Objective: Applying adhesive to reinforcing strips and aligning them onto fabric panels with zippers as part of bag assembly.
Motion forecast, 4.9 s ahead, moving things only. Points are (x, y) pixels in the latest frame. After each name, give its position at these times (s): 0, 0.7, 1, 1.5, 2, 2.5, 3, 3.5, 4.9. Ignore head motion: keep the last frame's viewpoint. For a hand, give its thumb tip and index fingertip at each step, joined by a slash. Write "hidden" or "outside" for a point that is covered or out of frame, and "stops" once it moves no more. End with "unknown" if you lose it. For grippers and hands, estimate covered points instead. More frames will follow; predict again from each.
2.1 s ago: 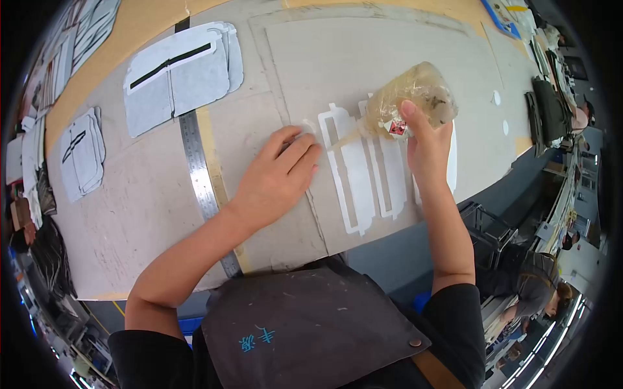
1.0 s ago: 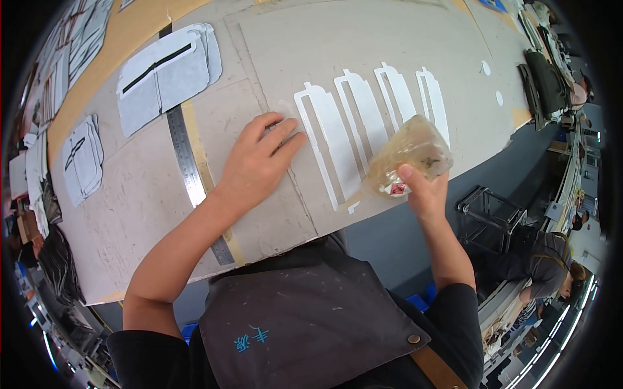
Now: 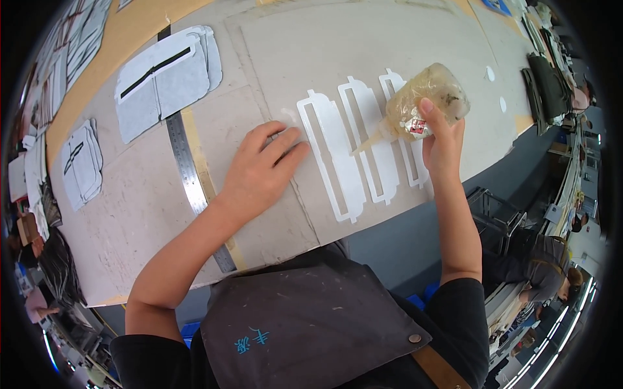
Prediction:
clear plastic glue bottle: (423, 102) (452, 81) (428, 53) (433, 79) (441, 132) (456, 87) (421, 60) (428, 89) (450, 74)
right hand: (423, 99)/(420, 84) (464, 79)/(451, 64) (428, 46)/(426, 36) (431, 71)/(428, 62) (437, 127)/(434, 110) (472, 86)/(455, 72) (419, 55)/(420, 45) (428, 85)/(424, 74) (451, 71)/(449, 60)

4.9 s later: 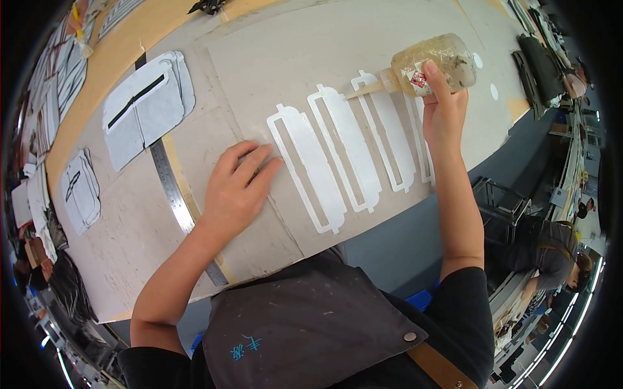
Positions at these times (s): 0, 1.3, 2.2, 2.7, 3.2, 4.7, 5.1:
clear plastic glue bottle: (430, 66) (461, 97) (443, 65) (454, 115) (467, 133) (447, 122) (459, 139)
right hand: (430, 64)/(428, 52) (480, 94)/(456, 76) (438, 58)/(437, 49) (451, 110)/(451, 94) (475, 126)/(459, 112) (442, 118)/(443, 101) (454, 137)/(456, 119)

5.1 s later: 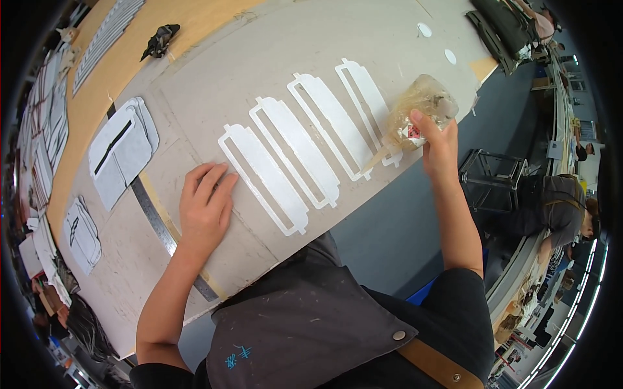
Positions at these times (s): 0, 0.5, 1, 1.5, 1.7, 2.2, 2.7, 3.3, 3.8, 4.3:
clear plastic glue bottle: (420, 114) (413, 63) (392, 41) (417, 80) (423, 92) (431, 59) (413, 31) (424, 60) (437, 100) (456, 96)
right hand: (412, 113)/(413, 95) (413, 58)/(409, 49) (383, 35)/(389, 27) (411, 75)/(413, 62) (418, 87)/(418, 72) (437, 49)/(425, 44) (409, 22)/(408, 19) (420, 52)/(418, 46) (434, 94)/(434, 79) (465, 87)/(449, 76)

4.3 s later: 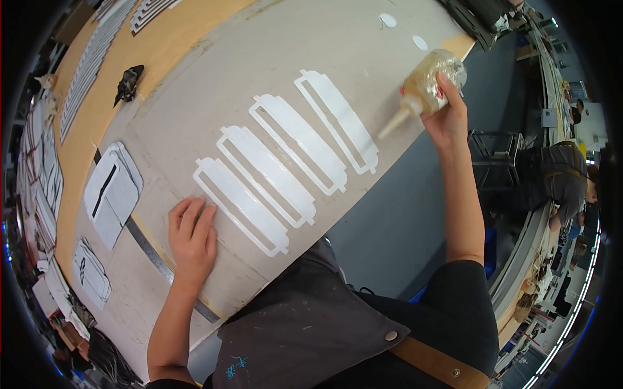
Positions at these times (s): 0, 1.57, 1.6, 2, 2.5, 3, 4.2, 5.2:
clear plastic glue bottle: (431, 84) (402, 92) (403, 94) (425, 108) (406, 48) (393, 38) (398, 54) (363, 70)
left hand: (203, 220)/(210, 207) (206, 222)/(212, 207) (205, 222)/(212, 206) (204, 219)/(210, 205) (204, 223)/(211, 208) (208, 228)/(213, 209) (222, 201)/(213, 188) (110, 265)/(103, 262)
right hand: (439, 73)/(421, 64) (397, 88)/(399, 70) (399, 91)/(400, 73) (415, 106)/(418, 86) (403, 42)/(403, 34) (388, 36)/(394, 25) (393, 43)/(403, 24) (208, 214)/(201, 211)

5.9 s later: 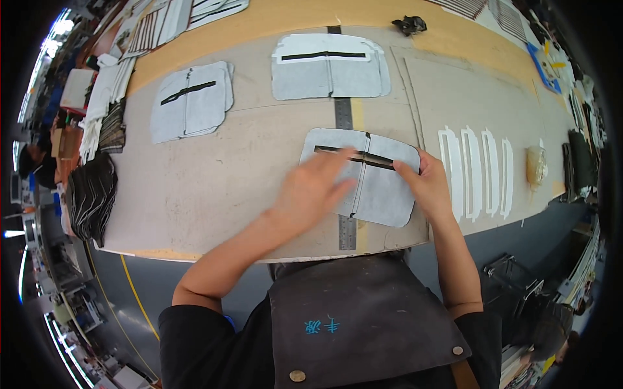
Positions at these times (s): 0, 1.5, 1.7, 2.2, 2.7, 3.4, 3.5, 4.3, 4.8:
gray fabric panel with zipper: (360, 176) (355, 194) stops
left hand: (349, 187)/(350, 152) (323, 172)/(324, 170) (321, 170)/(322, 168) (342, 216)/(342, 170) (351, 216)/(342, 160) unknown
right hand: (393, 162)/(393, 154) (381, 197)/(371, 170) (382, 197)/(371, 171) (365, 207)/(359, 178) (360, 206)/(356, 179) (373, 205)/(381, 165) (373, 203)/(380, 164) (359, 209)/(380, 167) (356, 199)/(357, 166)

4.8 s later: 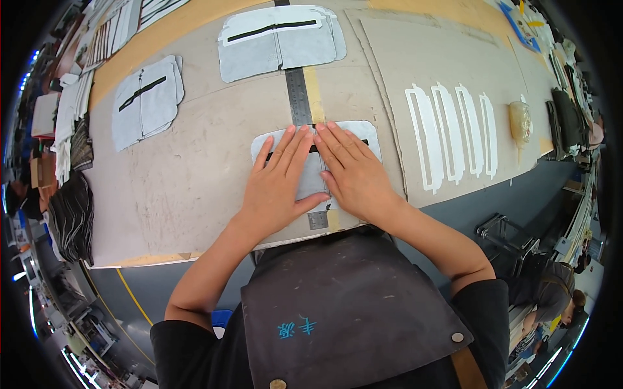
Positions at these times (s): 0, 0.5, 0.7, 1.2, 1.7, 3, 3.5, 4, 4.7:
white slotted reinforcing strip: (427, 138) (427, 138) (427, 138) (420, 130) (423, 127) (317, 143) stops
left hand: (320, 195)/(308, 134) (315, 191)/(295, 135) (289, 183)/(267, 133) (415, 201)/(427, 180) (421, 175)/(420, 170) (257, 151)/(252, 153) (262, 150)/(253, 153) stops
right hand: (322, 173)/(318, 138) (336, 162)/(351, 119) (379, 174)/(391, 133) (447, 198)/(427, 188) (453, 187)/(435, 175) (370, 134)/(372, 138) (371, 131)/(378, 136) (373, 130)/(379, 135) (376, 132)/(382, 135)

